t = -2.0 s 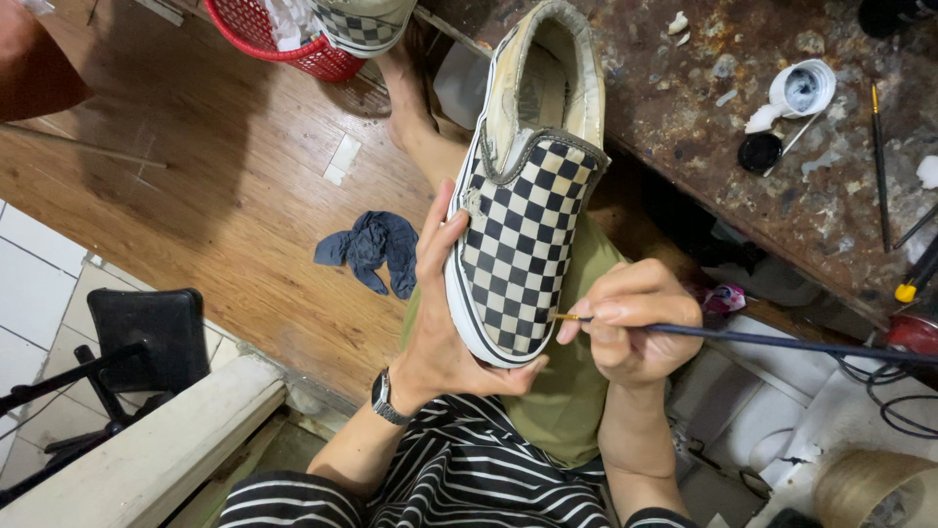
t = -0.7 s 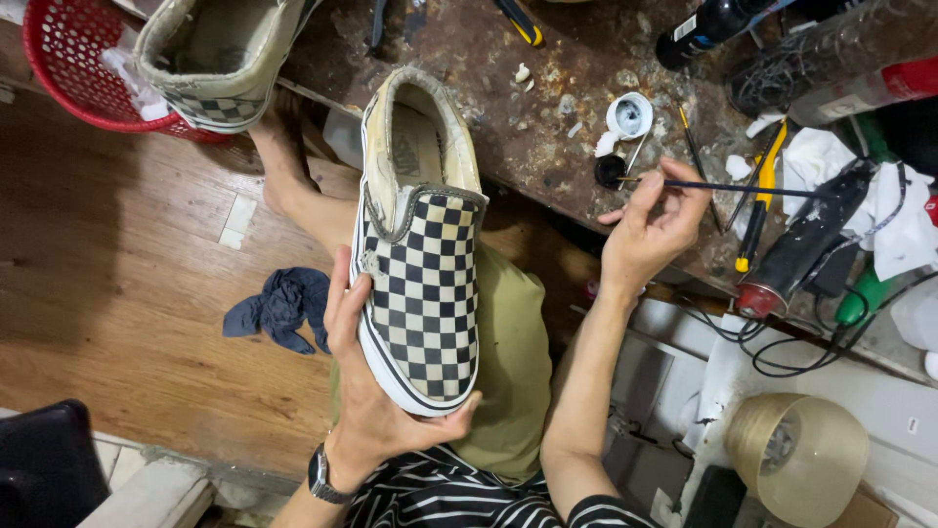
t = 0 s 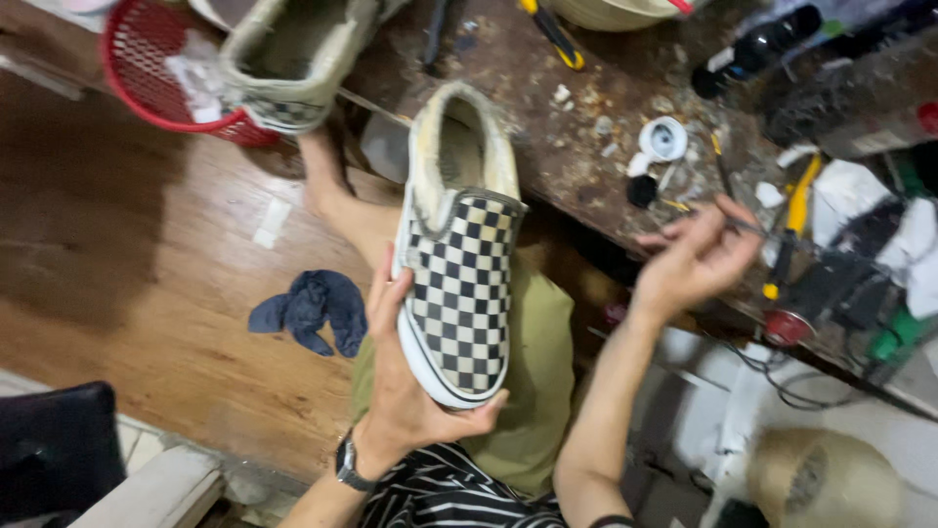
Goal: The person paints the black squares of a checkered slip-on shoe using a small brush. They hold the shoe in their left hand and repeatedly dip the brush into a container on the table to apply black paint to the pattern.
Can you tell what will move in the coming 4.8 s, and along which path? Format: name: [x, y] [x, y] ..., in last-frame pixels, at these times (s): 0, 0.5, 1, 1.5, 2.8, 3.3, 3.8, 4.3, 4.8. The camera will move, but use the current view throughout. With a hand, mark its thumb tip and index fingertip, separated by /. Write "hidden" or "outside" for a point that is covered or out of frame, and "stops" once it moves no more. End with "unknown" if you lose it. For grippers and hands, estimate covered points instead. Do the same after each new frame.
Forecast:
small blue-handled paintbrush: [744, 227] [651, 376] [632, 381] stops
right hand: [720, 220]/[722, 211] [588, 377]/[571, 372] [573, 372]/[555, 374] [570, 376]/[552, 371] [563, 373]/[549, 371] [563, 372]/[549, 372] stops

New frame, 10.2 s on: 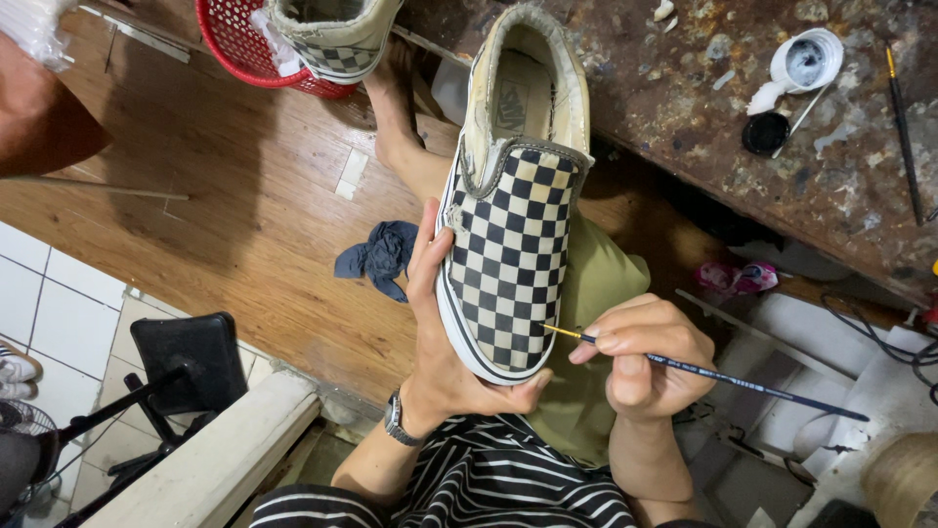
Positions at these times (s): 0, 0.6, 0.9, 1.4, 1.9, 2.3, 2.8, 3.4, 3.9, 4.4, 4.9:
checkered slip-on shoe: [517, 201] [517, 201] [515, 200] [514, 202] [501, 230] [511, 225] [511, 221] [510, 219] [506, 221] [510, 215] [514, 214]
small blue-handled paintbrush: [706, 373] [704, 372] [718, 369] [720, 367] [813, 299] [908, 223] [915, 189] [915, 187] [826, 305] [756, 358] [742, 363]
left hand: [547, 381]/[445, 245] [547, 379]/[445, 245] [549, 378]/[446, 246] [548, 380]/[444, 245] [553, 400]/[434, 258] [557, 392]/[440, 252] [557, 393]/[439, 251] [557, 394]/[442, 252] [554, 391]/[441, 254] stops
right hand: [628, 357]/[613, 354] [626, 362]/[610, 357] [638, 351]/[619, 352] [637, 352]/[616, 354] [786, 298]/[766, 288] [888, 225]/[884, 211] [831, 169]/[830, 167] [825, 166]/[819, 163] [749, 297]/[746, 291] [636, 351]/[713, 332] [616, 340]/[698, 336]

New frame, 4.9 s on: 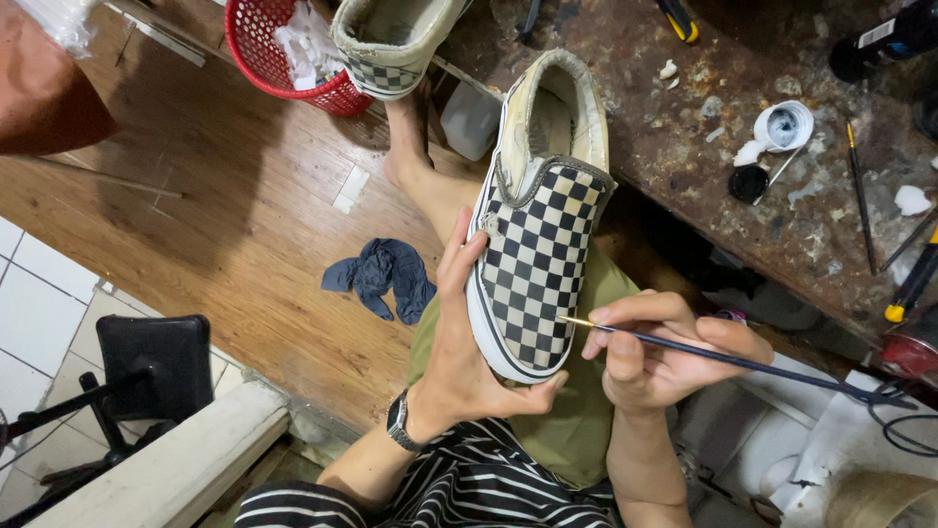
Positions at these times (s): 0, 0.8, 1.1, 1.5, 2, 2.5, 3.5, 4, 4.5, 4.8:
right hand: [626, 339]/[698, 337] [619, 333]/[695, 337] [619, 335]/[693, 338] stops

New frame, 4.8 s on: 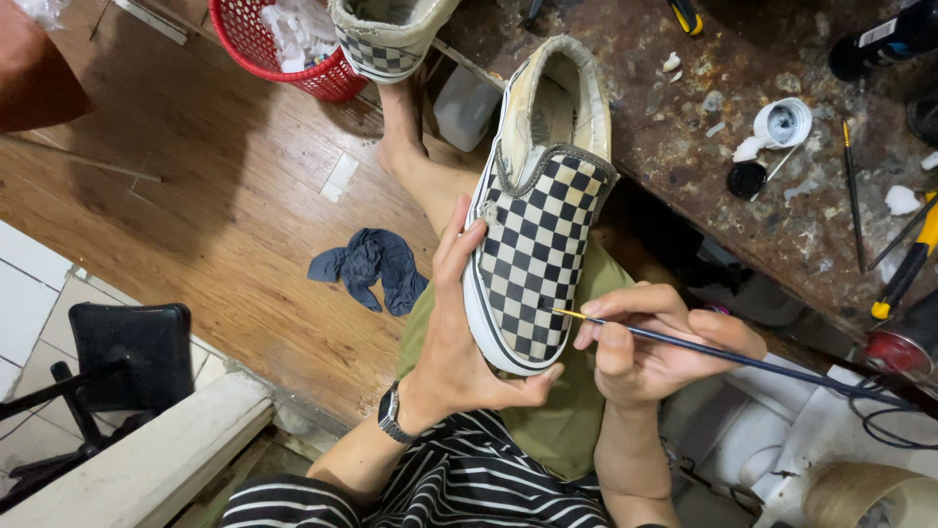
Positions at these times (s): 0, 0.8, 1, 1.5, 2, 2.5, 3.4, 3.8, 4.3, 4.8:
checkered slip-on shoe: [539, 211] [539, 211] [540, 211] [540, 211] [539, 210] [539, 211] [382, 286] [467, 463] [536, 448] [531, 466]
small blue-handled paintbrush: [740, 358] [745, 359] [747, 359] [739, 361] [738, 361] [744, 358] [827, 335] [897, 299] [918, 218] [893, 208]
left hand: [562, 376]/[478, 235] [563, 377]/[479, 233] [563, 376]/[480, 235] [563, 376]/[480, 235] [564, 378]/[479, 233] [562, 376]/[478, 235] [277, 399]/[314, 213] [375, 369]/[510, 349] [538, 321]/[613, 340] [546, 335]/[594, 379]
right hand: [618, 329]/[694, 329] [617, 324]/[693, 330] [617, 324]/[692, 328] [617, 331]/[693, 332] [613, 331]/[688, 332] [619, 324]/[691, 329] [781, 318]/[862, 333] [876, 279]/outside [823, 198]/[907, 195] [811, 196]/[886, 190]

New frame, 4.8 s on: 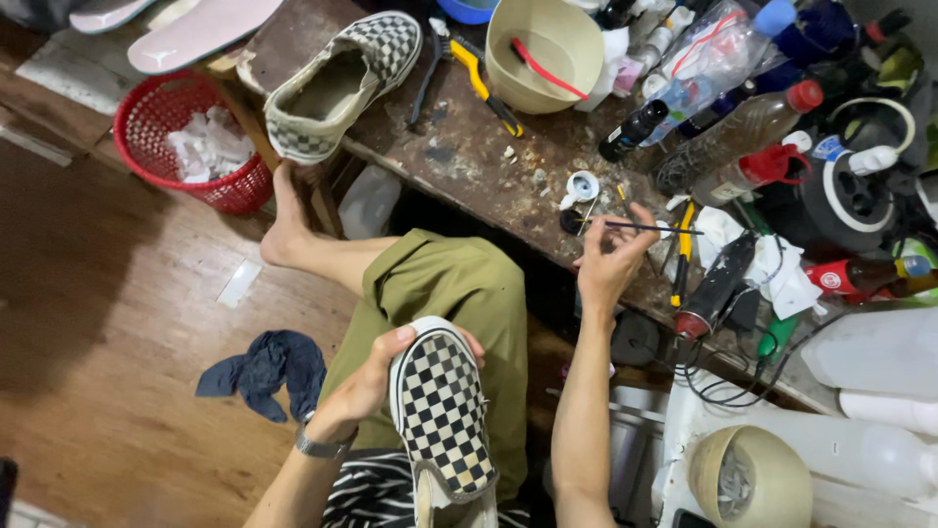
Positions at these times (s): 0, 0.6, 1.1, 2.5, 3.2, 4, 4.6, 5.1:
checkered slip-on shoe: [444, 428] outside outside stops
small blue-handled paintbrush: [642, 227] [667, 339] [610, 461] [609, 473] [609, 474] [608, 478] stops
left hand: [440, 311]/[483, 356] [434, 418]/[485, 483] [468, 406]/[479, 459] stops
right hand: [600, 227]/[636, 218] [659, 338]/[667, 329] [549, 486]/[531, 486] [519, 496]/[505, 495] stops

